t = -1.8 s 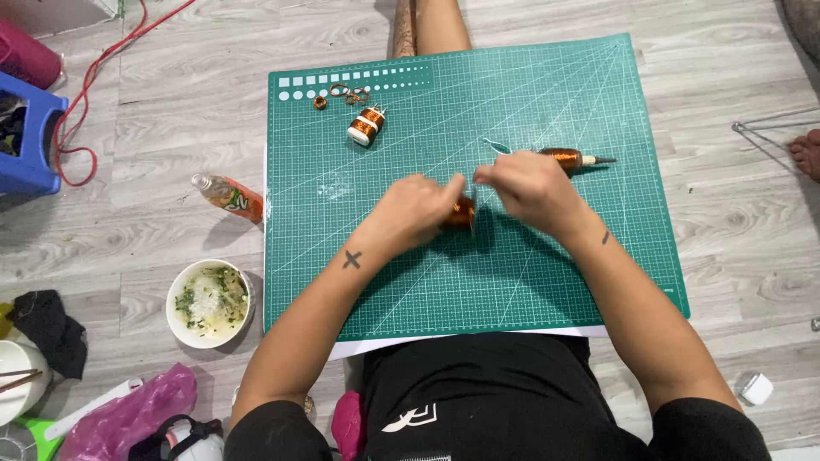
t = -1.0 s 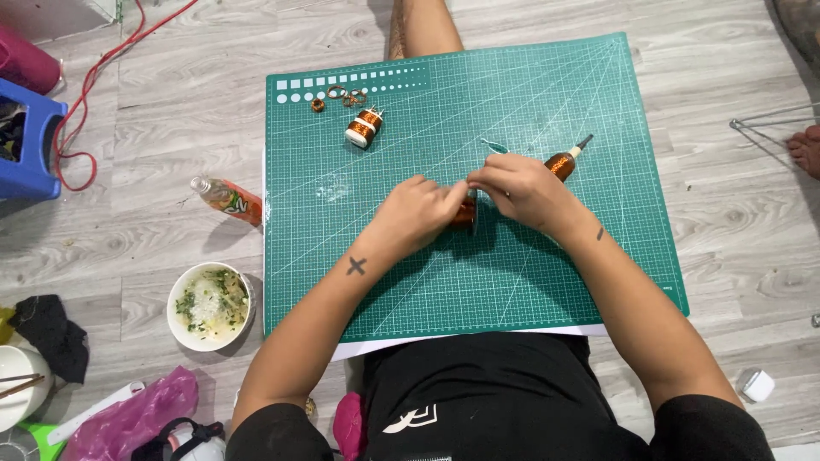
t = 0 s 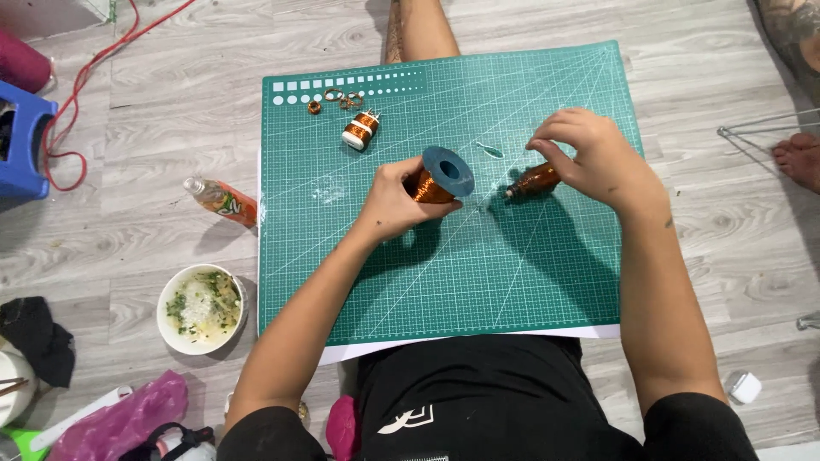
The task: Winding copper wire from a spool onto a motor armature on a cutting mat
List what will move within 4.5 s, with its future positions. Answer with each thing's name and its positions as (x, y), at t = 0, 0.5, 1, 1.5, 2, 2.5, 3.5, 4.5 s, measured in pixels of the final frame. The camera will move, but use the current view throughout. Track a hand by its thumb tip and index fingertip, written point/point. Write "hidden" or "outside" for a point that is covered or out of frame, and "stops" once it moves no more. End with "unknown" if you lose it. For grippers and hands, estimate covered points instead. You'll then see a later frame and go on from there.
blue spool of copper wire: (436, 181) (429, 178) (421, 169) (418, 170) (418, 168) (408, 160) (360, 140) (280, 116)
copper-wound motor armature: (538, 181) (536, 186) (538, 175) (537, 173) (535, 171) (538, 165) (546, 177) (524, 164)
left hand: (458, 208)/(449, 171) (456, 196)/(442, 168) (449, 184)/(434, 167) (447, 183)/(432, 167) (445, 182)/(431, 168) (437, 169)/(424, 158) (384, 135)/(377, 125) (307, 117)/(294, 91)
right hand: (537, 143)/(534, 146) (523, 204)/(524, 184) (525, 191)/(530, 171) (520, 191)/(522, 168) (523, 185)/(521, 161) (522, 175)/(517, 157) (527, 190)/(521, 168) (483, 208)/(482, 151)

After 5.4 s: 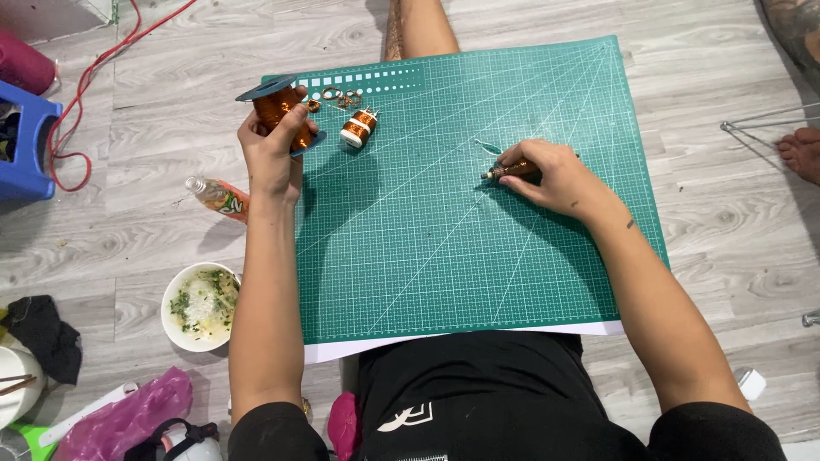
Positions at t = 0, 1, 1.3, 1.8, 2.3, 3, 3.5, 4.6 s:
blue spool of copper wire: (282, 113) (281, 115) (278, 114) (384, 155) (391, 165) (455, 235) (414, 187) (436, 181)
copper-wound motor armature: (523, 168) (548, 133) (546, 138) (541, 163) (541, 163) (541, 163) (538, 187) hidden
left hand: (303, 110)/(292, 90) (299, 108)/(292, 98) (302, 104)/(289, 98) (414, 182)/(399, 148) (414, 196)/(403, 163) (449, 249)/(461, 205) (404, 205)/(408, 169) (420, 180)/(424, 160)
right hand: (505, 181)/(504, 163) (533, 145)/(557, 136) (526, 149)/(543, 134) (469, 184)/(453, 144) (447, 212)/(437, 211) (468, 172)/(454, 183) (458, 208)/(448, 212) (462, 217)/(482, 229)

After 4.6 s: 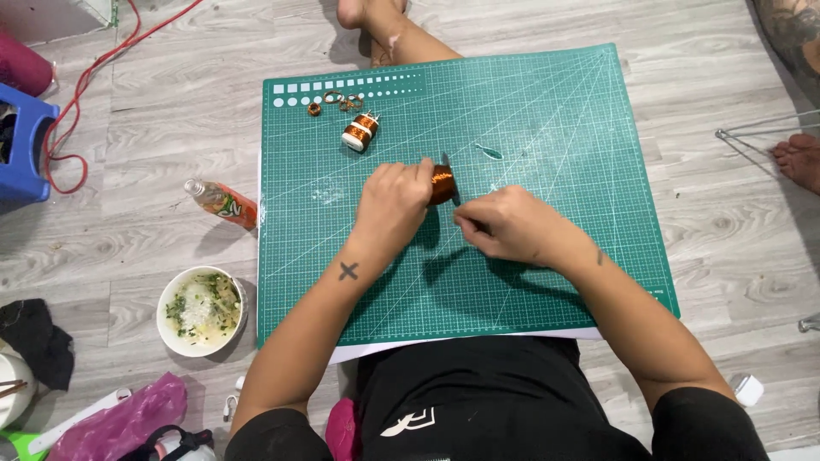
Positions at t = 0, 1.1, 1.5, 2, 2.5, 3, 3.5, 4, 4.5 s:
blue spool of copper wire: (436, 184) (461, 181) (459, 169) (474, 195) (438, 146) (423, 138) (448, 163) (462, 155) (479, 217)
copper-wound motor armature: hidden (485, 261) (437, 264) (523, 262) (548, 294) (470, 314) (490, 297) (493, 286) (476, 263)
left hand: (420, 183)/(424, 164) (443, 167)/(449, 158) (458, 161)/(454, 135) (462, 173)/(464, 167) (463, 175)/(457, 120) (424, 169)/(417, 123) (425, 181)/(439, 142) (440, 144)/(451, 124) (460, 192)/(472, 187)
right hand: (462, 219)/(481, 230) (492, 175)/(490, 184) (467, 164)/(463, 175) (491, 169)/(492, 180) (474, 166)/(462, 176) (487, 188)/(479, 199) (490, 168)/(487, 176) (467, 193)/(458, 206) (504, 151)/(494, 153)

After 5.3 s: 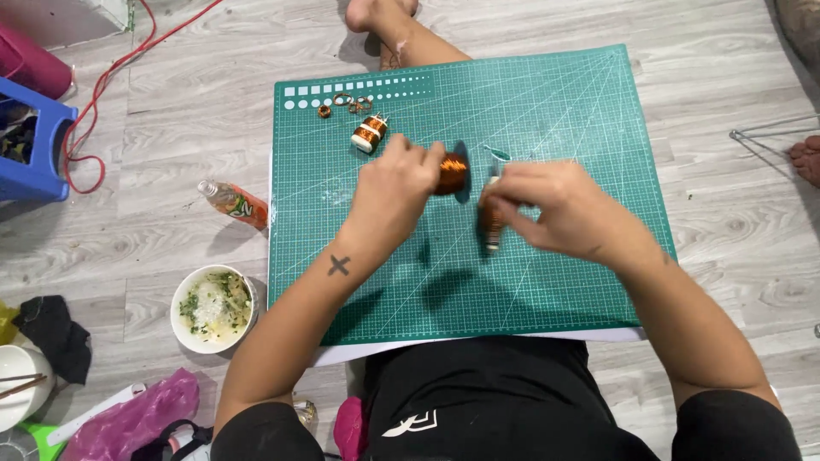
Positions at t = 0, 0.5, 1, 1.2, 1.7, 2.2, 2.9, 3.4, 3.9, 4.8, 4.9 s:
blue spool of copper wire: (446, 173) (430, 161) (458, 188) (441, 173) (463, 199) (440, 155) (419, 151) (439, 210) (466, 249) (437, 174) (440, 183)
copper-wound motor armature: (491, 218) (606, 229) (542, 272) (487, 245) (413, 153) (490, 142) (508, 134) stops
left hand: (423, 171)/(434, 145) (433, 178)/(441, 131) (441, 169)/(450, 159) (434, 181)/(450, 138) (444, 178)/(457, 168) (418, 140)/(425, 128) (401, 143)/(410, 124) (434, 210)/(446, 176) (440, 237)/(455, 224) (428, 177)/(432, 150) (428, 178)/(431, 163)
right hand: (491, 198)/(487, 204) (476, 178)/(455, 179) (484, 142)/(480, 150) (475, 146)/(467, 163) (499, 131)/(491, 146) (467, 207)/(474, 222) (461, 221)/(458, 236) (487, 193)/(461, 198) (491, 194)/(483, 206) (472, 223)/(461, 231) (468, 231)/(463, 242)

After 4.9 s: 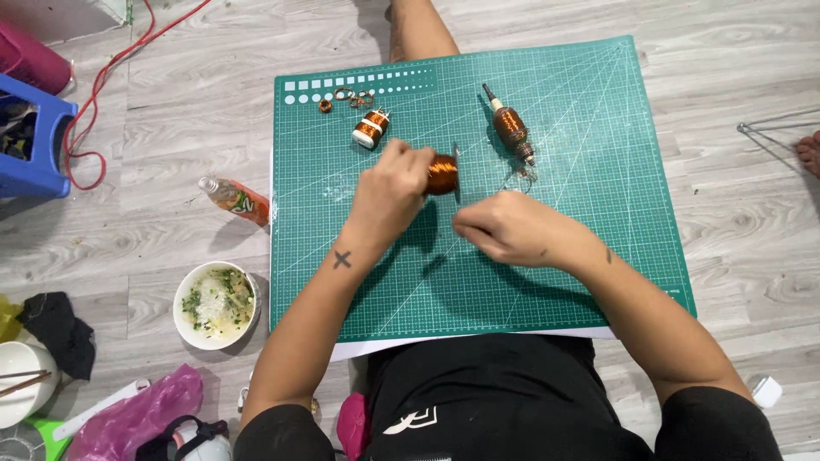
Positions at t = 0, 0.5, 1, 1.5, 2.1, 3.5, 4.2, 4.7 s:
blue spool of copper wire: (438, 174) (448, 199) (446, 199) (433, 189) (447, 179) (439, 174) (442, 194) (434, 195)
left hand: (426, 169)/(429, 154) (440, 191)/(443, 176) (453, 222)/(440, 185) (457, 212)/(437, 188) (461, 195)/(454, 168) (466, 201)/(449, 165) (471, 221)/(460, 202) (468, 212)/(463, 191)
right hand: (467, 224)/(462, 236) (470, 204)/(488, 216) (468, 192)/(464, 200) (461, 191)/(450, 194) (493, 169)/(481, 182) (493, 171)/(486, 177) (487, 182)/(484, 187) (474, 194)/(492, 176)

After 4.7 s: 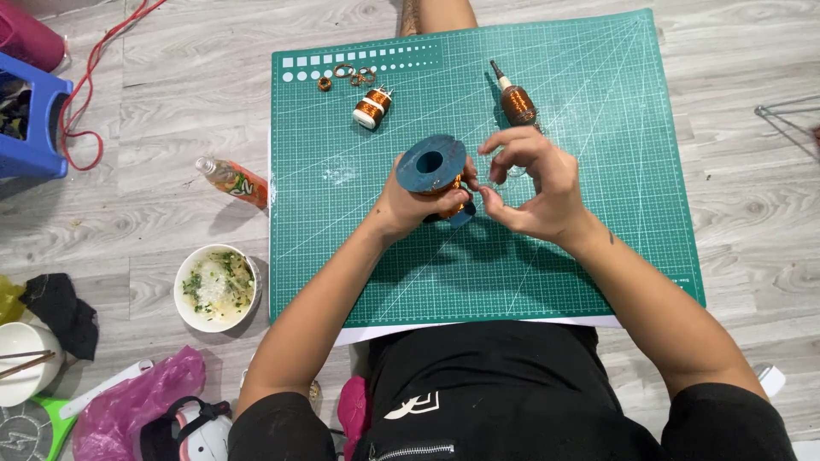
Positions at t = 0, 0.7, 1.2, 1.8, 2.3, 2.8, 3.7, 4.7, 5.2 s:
left hand: (475, 197)/(469, 175) (460, 187)/(460, 164) (458, 195)/(458, 168) (461, 207)/(467, 178) (458, 195)/(461, 183) (455, 192)/(456, 182) (466, 190)/(460, 178) stops
right hand: (481, 179)/(502, 160) (503, 140)/(501, 144) (500, 142)/(496, 135) (493, 157)/(495, 143) (509, 143)/(502, 139) (483, 167)/(484, 147) (483, 155)/(477, 160) (483, 157)/(475, 138) (476, 165)/(475, 154)

